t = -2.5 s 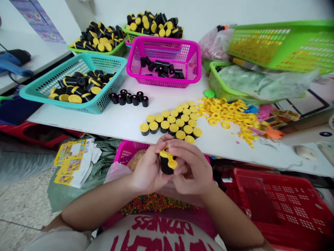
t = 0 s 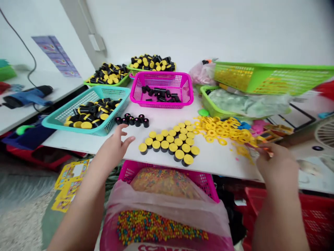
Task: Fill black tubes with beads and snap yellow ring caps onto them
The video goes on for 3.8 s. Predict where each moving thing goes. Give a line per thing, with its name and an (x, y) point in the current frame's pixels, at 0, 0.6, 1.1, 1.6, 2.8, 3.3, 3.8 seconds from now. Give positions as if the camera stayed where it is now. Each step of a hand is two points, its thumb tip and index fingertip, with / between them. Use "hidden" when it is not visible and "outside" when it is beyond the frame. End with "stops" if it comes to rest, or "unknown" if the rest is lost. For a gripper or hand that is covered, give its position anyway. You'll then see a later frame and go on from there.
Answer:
black tube: hidden (130, 118) (160, 150) (164, 163) (167, 183) (149, 160) (140, 149)
yellow ring cap: hidden (222, 158) (172, 155) (169, 160) (171, 181) (150, 157) (140, 145)
left hand: (134, 136)/(127, 127) (140, 125)/(137, 120) (164, 158)/(170, 144) (171, 173)/(171, 156) (171, 192)/(177, 177) unknown
right hand: (257, 151)/(254, 148) (227, 156)/(223, 146) (176, 152)/(171, 147) (171, 161)/(172, 160) (175, 185)/(171, 159) (205, 147)/(204, 133) (238, 146)/(238, 143)

